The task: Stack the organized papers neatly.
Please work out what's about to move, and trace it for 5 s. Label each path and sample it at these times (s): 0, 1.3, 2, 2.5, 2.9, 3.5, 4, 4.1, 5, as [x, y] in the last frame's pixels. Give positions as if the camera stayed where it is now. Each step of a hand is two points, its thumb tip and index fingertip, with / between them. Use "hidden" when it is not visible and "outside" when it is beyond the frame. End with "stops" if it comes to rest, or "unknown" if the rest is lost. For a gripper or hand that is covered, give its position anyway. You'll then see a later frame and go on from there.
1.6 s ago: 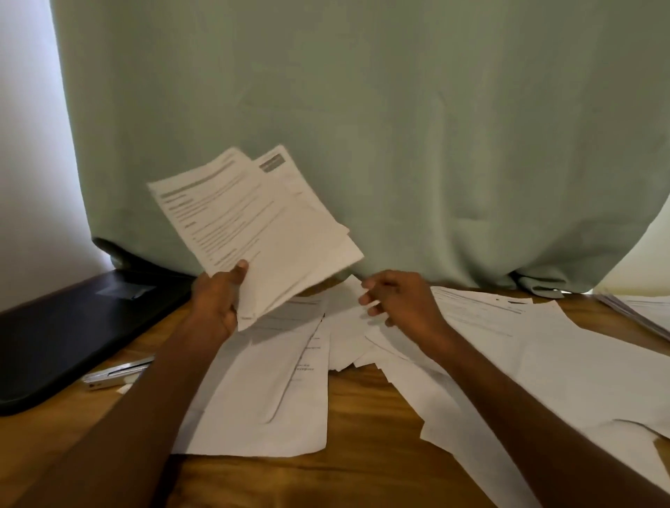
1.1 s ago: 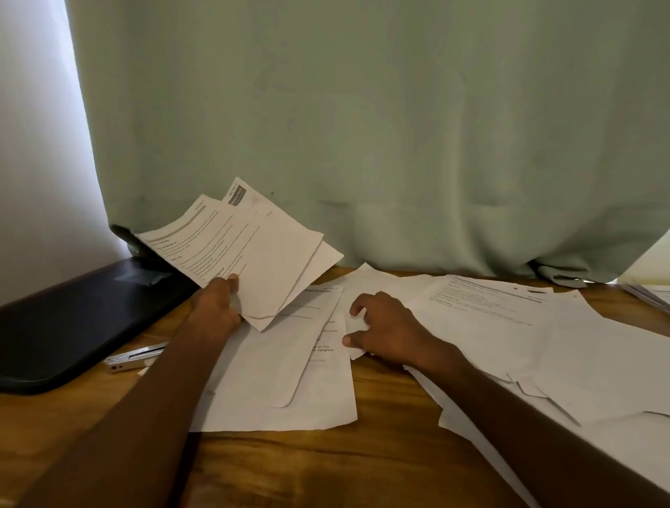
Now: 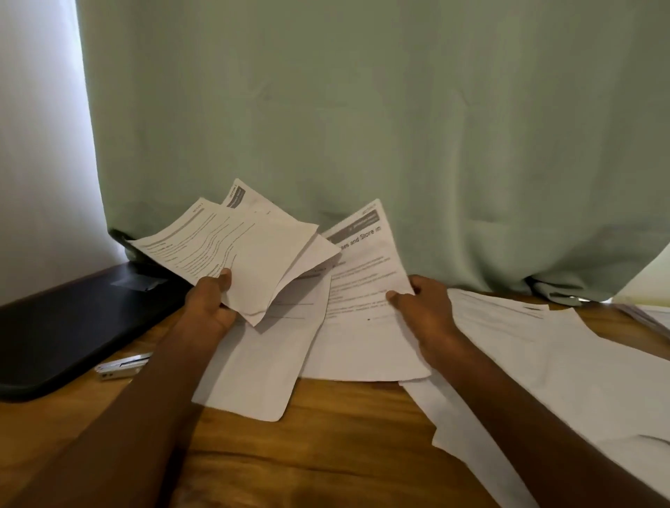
bunch of printed papers: [241, 255] [314, 270] [306, 257] [334, 273] [338, 266] [236, 237] [227, 250] [226, 247] [202, 240]
sheet with dark banner and 'Store in' title: [361, 299] [421, 262] [408, 273] [418, 262] [428, 249] [279, 183] [267, 201] [267, 200] [249, 203]
printed sheet with thin gray header: [264, 351] [264, 351] [264, 351] [264, 351] [264, 351] [264, 351] [256, 362] [250, 365] [297, 341]
left hand: [235, 275]/[234, 265] [279, 266]/[270, 249] [276, 266]/[264, 246] [302, 278]/[286, 255] [302, 275]/[301, 251] [225, 268]/[208, 257] [218, 276]/[198, 266] [219, 275]/[199, 265] [200, 266]/[180, 259]
right hand: [387, 293]/[389, 285] [425, 272]/[429, 257] [407, 276]/[405, 263] [401, 274]/[400, 261] [409, 267]/[406, 254] [352, 291]/[343, 287] [300, 358]/[302, 351] [290, 369]/[284, 350] [334, 341]/[350, 320]

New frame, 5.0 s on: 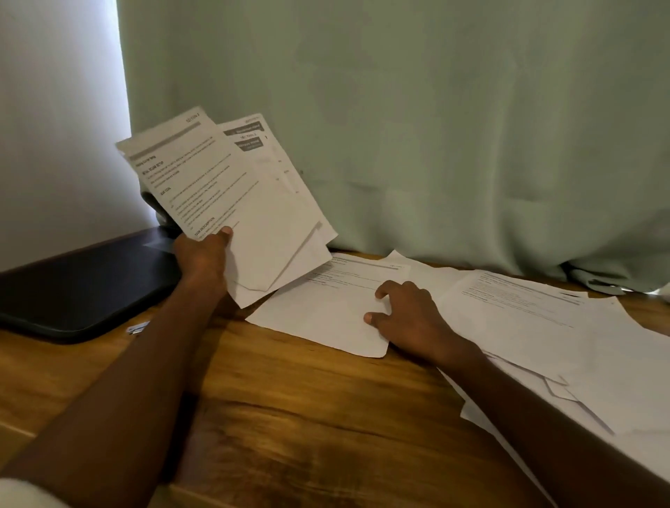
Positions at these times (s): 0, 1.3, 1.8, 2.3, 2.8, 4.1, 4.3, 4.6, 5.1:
bunch of printed papers: [232, 204] [317, 254] [318, 248] [323, 240] [330, 241] [352, 251] [352, 246] [352, 246] [363, 268]
sheet with dark banner and 'Store in' title: [281, 168] [402, 270] [404, 267] [401, 253] [405, 249] [427, 249] [427, 247] [427, 239] [434, 226]
printed sheet with thin gray header: [330, 304] [439, 263] [450, 239] [444, 252] [446, 246] [472, 229] [477, 228] [469, 226] [467, 223]
left hand: [230, 230]/[210, 222] [292, 259]/[285, 244] [290, 256]/[283, 238] [288, 247]/[276, 233] [289, 243]/[274, 233] [312, 247]/[303, 226] [305, 247]/[295, 227] [305, 247]/[304, 228] [334, 267]/[329, 230]
right hand: [360, 312]/[376, 293] [453, 270]/[457, 247] [448, 266]/[452, 243] [432, 275]/[429, 249] [424, 280]/[415, 253] [433, 252]/[437, 242] [434, 251]/[440, 241] [431, 252]/[433, 243] [436, 237]/[419, 238]

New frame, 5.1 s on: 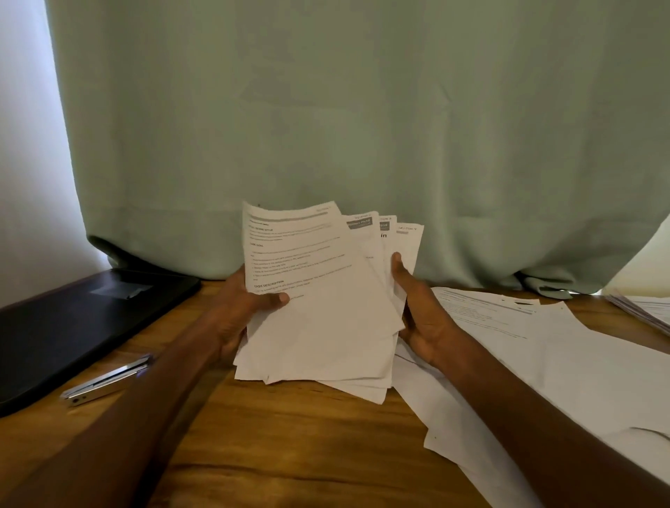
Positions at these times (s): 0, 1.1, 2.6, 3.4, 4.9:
bunch of printed papers: [322, 299] [302, 255] [218, 238] [234, 247] [218, 237]
printed sheet with blank back: hidden hidden [347, 326] [327, 356] [371, 247]
left hand: [292, 301]/[286, 263] [255, 235]/[247, 217] [225, 267]/[206, 260] [238, 271]/[221, 264] [229, 262]/[216, 258]
right hand: [390, 262]/[375, 264] [355, 249]/[359, 231] [393, 311]/[384, 306] [348, 353]/[336, 338] [413, 243]/[410, 223]

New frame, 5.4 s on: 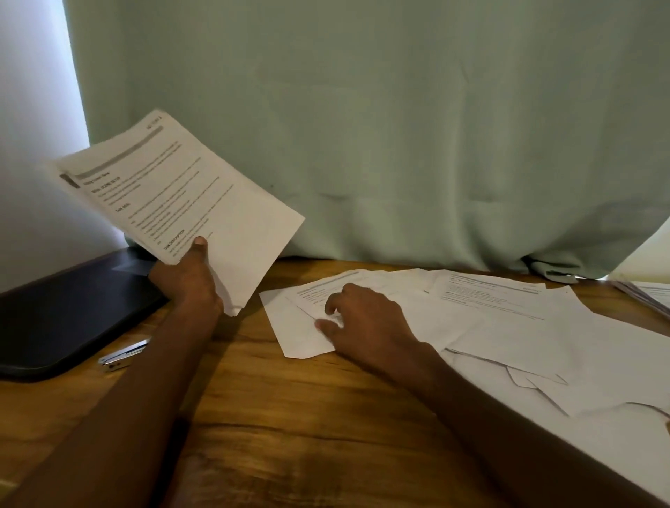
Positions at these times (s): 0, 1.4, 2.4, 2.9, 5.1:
bunch of printed papers: [186, 209] [278, 225] [324, 247] [316, 244] [351, 270]
printed sheet with blank back: [372, 306] [375, 287] [411, 254] [414, 245] hidden
left hand: [204, 237]/[188, 236] [268, 251]/[256, 239] [290, 259]/[280, 238] [279, 252]/[271, 240] [339, 264]/[341, 246]
right hand: [318, 317]/[326, 305] [406, 278]/[408, 270] [384, 250]/[392, 249] [390, 243]/[398, 237] [524, 321]/[567, 327]

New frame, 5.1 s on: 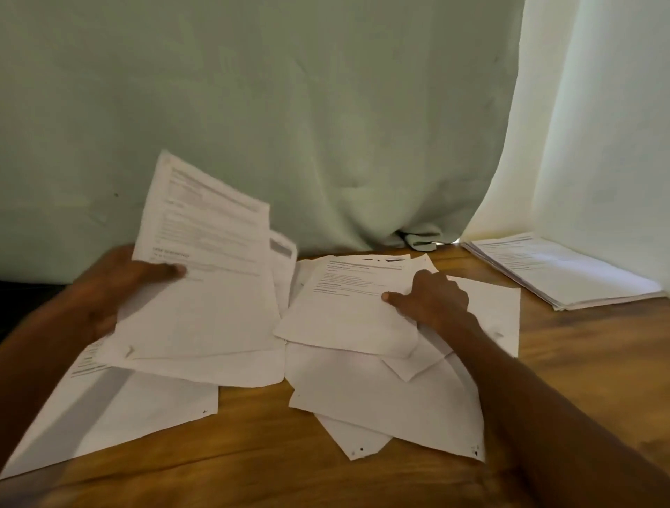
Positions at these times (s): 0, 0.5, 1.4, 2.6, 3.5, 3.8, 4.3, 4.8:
bunch of printed papers: [204, 278] [235, 228] [220, 240] [253, 252] [209, 247] [207, 245] [190, 229] [249, 248]
white sheet with printed text: [351, 306] [363, 287] [258, 385] stops
printed sheet with blank back: [417, 351] [417, 351] [384, 322] [387, 261] [329, 272] [329, 270] [346, 302] [368, 287]
left hand: [187, 274]/[190, 254] [211, 239]/[202, 222] [203, 252]/[199, 243] [229, 264]/[223, 241] [189, 260]/[176, 249] [188, 259]/[176, 246] [176, 250]/[170, 240] [223, 261]/[215, 239]
right hand: [383, 293]/[415, 291] [367, 293]/[378, 286] [370, 298]/[396, 281] [429, 247]/[431, 231] [335, 307]/[332, 286] [320, 303]/[324, 295] [362, 286]/[385, 280] [403, 269]/[399, 270]

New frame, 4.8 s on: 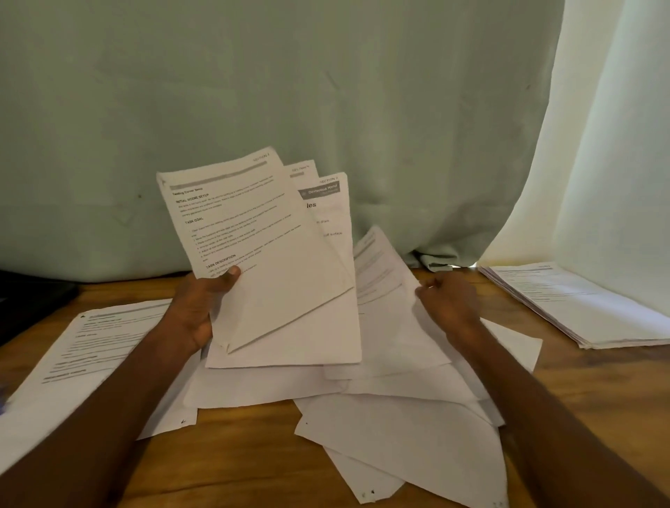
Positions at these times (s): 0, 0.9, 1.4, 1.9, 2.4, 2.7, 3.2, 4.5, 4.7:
bunch of printed papers: [267, 260] [305, 272] [313, 282] [316, 284] [319, 279] [311, 275] stops
printed sheet with blank back: [385, 309] [395, 333] [409, 313] [410, 264] [418, 259] [417, 254] [412, 255] [420, 249] [422, 249]
left hand: [240, 271]/[233, 248] [263, 272]/[259, 248] [270, 285]/[263, 259] [278, 286]/[268, 258] [276, 283]/[266, 255] [263, 279]/[255, 261] [261, 277]/[253, 257] [277, 292]/[272, 262] [281, 292]/[273, 263]
right hand: [422, 292]/[418, 293] [375, 273]/[369, 260] [390, 270]/[389, 264] [390, 262]/[389, 258] [392, 263]/[397, 256] [390, 271]/[398, 254] [386, 271]/[382, 260] [377, 279]/[379, 260] [376, 278]/[380, 260]

